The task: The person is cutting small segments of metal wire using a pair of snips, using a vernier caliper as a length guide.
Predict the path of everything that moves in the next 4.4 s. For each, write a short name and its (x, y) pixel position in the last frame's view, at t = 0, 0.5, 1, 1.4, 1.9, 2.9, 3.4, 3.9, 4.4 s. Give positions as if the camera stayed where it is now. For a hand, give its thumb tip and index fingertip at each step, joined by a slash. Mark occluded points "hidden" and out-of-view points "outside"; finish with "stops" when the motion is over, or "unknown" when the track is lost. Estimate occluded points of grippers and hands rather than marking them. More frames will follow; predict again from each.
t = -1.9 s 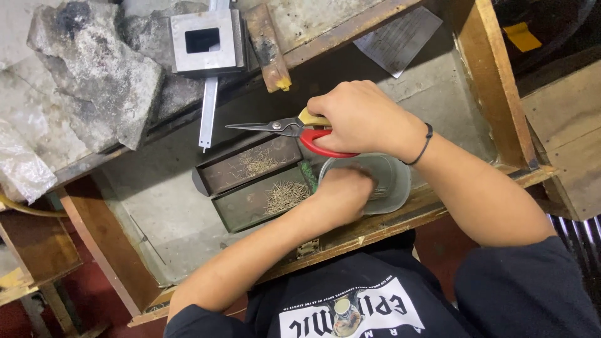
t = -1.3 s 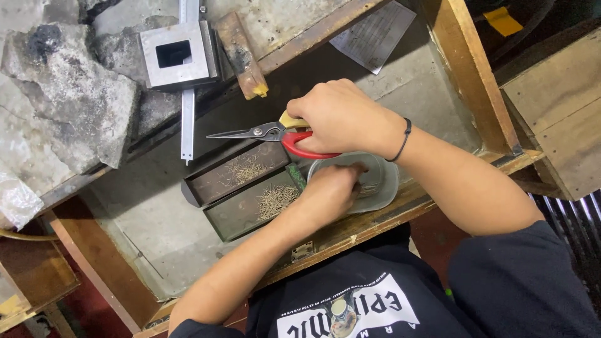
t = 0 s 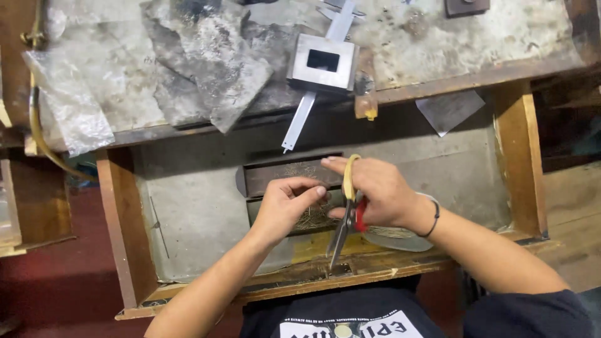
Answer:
snips with red and yellow handles: (348, 215) (340, 219) (339, 218) (343, 218) (339, 218) (337, 216) (338, 216) (338, 218) (344, 169)
small bunch of thin wires: hidden hidden (326, 193) (326, 192) (324, 190) (324, 190) (319, 186) (319, 190) (313, 188)
left hand: (324, 189)/(328, 184) (323, 191)/(330, 187) (324, 191)/(331, 190) (324, 191)/(330, 188) (323, 189)/(331, 180) (322, 189)/(330, 183) (320, 193)/(322, 185) (320, 196)/(321, 193) (312, 195)/(313, 193)
right hand: (322, 214)/(339, 187) (315, 204)/(329, 202) (316, 202)/(330, 200) (318, 200)/(333, 199) (316, 197)/(329, 199) (315, 196)/(327, 197) (316, 200)/(331, 198) (317, 201)/(333, 199) (315, 188)/(328, 179)

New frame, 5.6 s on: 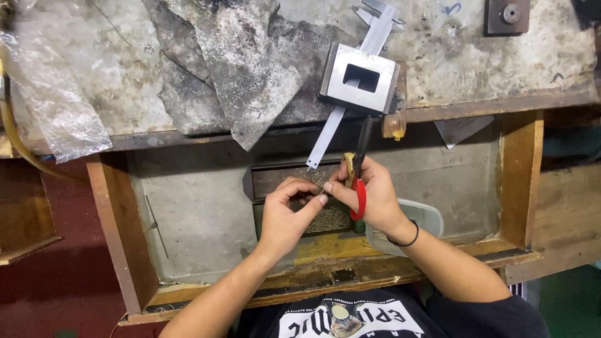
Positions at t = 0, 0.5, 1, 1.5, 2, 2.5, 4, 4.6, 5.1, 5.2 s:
snips with red and yellow handles: (357, 171) (353, 174) (362, 177) (347, 186) (374, 194) (359, 194) (371, 173) stops
small bunch of thin wires: (323, 191) (319, 191) (316, 188) (311, 192) (314, 194) (314, 194) (311, 175) stops
left hand: (325, 197)/(320, 193) (321, 195)/(319, 196) (316, 194)/(311, 198) (311, 197)/(305, 201) (313, 199)/(306, 203) (313, 199)/(307, 202) (312, 181)/(305, 184) stops
right hand: (324, 187)/(340, 180) (322, 189)/(336, 182) (334, 191)/(346, 182) (333, 203)/(346, 192) (359, 215)/(374, 207) (353, 216)/(366, 209) (363, 190)/(372, 187) stops

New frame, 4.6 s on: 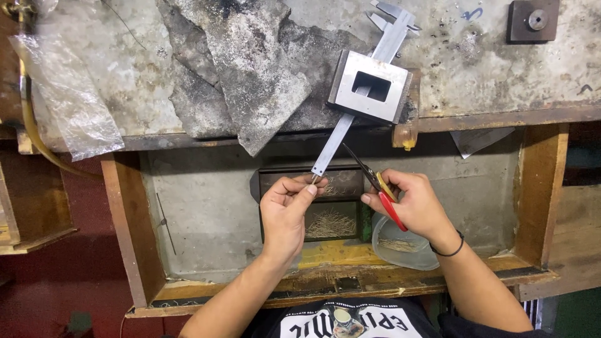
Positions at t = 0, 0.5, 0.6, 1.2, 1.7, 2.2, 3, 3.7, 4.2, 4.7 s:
snips with red and yellow handles: (376, 183) (375, 183) (375, 183) (374, 185) (372, 185) (371, 186) (365, 205) (358, 203) stops
right hand: (367, 200)/(377, 197) (367, 201)/(377, 198) (368, 201)/(377, 198) (367, 203)/(377, 200) (367, 203)/(376, 200) (367, 204)/(378, 201) (366, 228)/(382, 218) (352, 225)/(364, 216) (345, 223)/(361, 214) (347, 223)/(362, 219)

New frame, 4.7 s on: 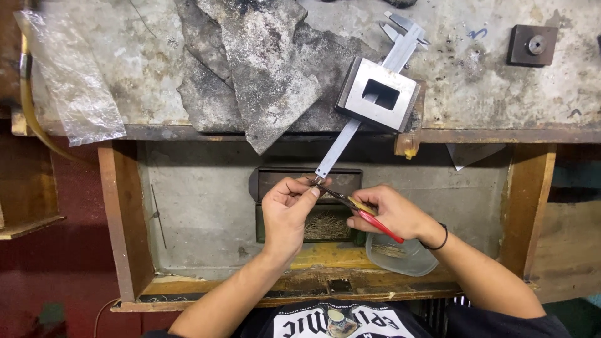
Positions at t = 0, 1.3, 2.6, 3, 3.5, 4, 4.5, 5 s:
snips with red and yellow handles: (355, 206) (362, 203) (414, 186) (419, 183) (419, 184) (419, 187) (446, 246) (437, 241)
small bunch of thin wires: hidden hidden hidden hidden (401, 249) (409, 251) (420, 250) (414, 255)
left hand: (319, 190)/(313, 192) (310, 223)/(308, 222) (387, 242)/(384, 248) (381, 250)/(383, 245) (405, 257)/(405, 260) (410, 255)/(408, 255) (417, 255)/(416, 254) (412, 259)/(410, 256)
right hand: (347, 224)/(362, 221) (367, 224)/(385, 218) (433, 202)/(449, 198) (434, 199)/(453, 196) (436, 200)/(454, 197) (437, 202)/(454, 198) (425, 260)/(439, 245) (415, 254)/(424, 242)

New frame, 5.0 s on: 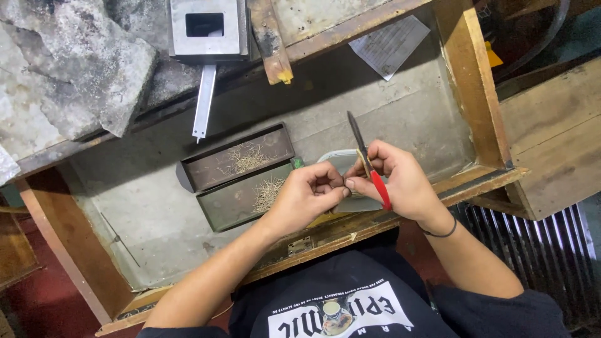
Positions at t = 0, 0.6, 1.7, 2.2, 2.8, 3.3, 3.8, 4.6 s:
snips with red and yellow handles: (366, 162) (365, 165) (349, 215) (349, 212) (342, 212) (339, 213) (292, 223) (237, 192)
small bunch of thin wires: (347, 187) (343, 188) (341, 184) (341, 183) (339, 181) (333, 181) (293, 188) (229, 164)
left hand: (345, 191)/(343, 188) (342, 191)/(339, 190) (341, 186)/(346, 186) (343, 183)/(347, 176) (340, 182)/(349, 172) (336, 183)/(338, 175) (296, 189)/(301, 177) (228, 163)/(233, 155)
right hand: (348, 185)/(355, 168) (342, 190)/(352, 170) (329, 195)/(338, 187) (331, 190)/(344, 185) (327, 187)/(335, 184) (325, 186)/(334, 186) (278, 195)/(285, 190) (223, 177)/(226, 166)

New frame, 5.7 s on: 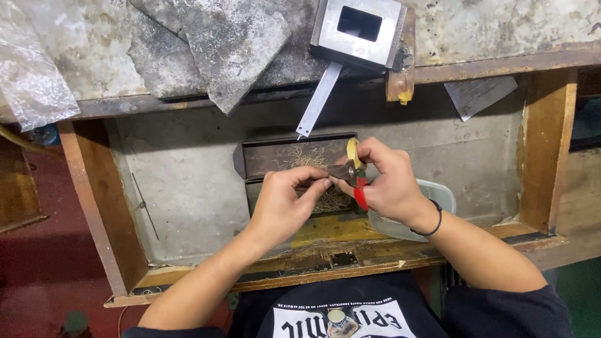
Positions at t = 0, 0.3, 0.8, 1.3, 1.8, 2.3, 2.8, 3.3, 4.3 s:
snips with red and yellow handles: (353, 174) (367, 161) (372, 153) (390, 141) (386, 137) (382, 141) (379, 143) (372, 149) (356, 171)
small bunch of thin wires: (330, 177) (334, 175) (336, 173) (314, 164) (303, 151) (301, 146) stops
left hand: (325, 181)/(333, 178) (328, 181)/(329, 178) (333, 179)/(331, 178) (312, 171)/(308, 177) (302, 157)/(298, 164) (301, 153)/(298, 158) stops
right hand: (335, 172)/(348, 164) (341, 168)/(352, 156) (340, 166)/(354, 154) (352, 152)/(369, 140) (355, 148)/(370, 136) (352, 149)/(368, 138) (351, 151)/(365, 139) (353, 163)/(363, 148) (350, 194)/(359, 183)

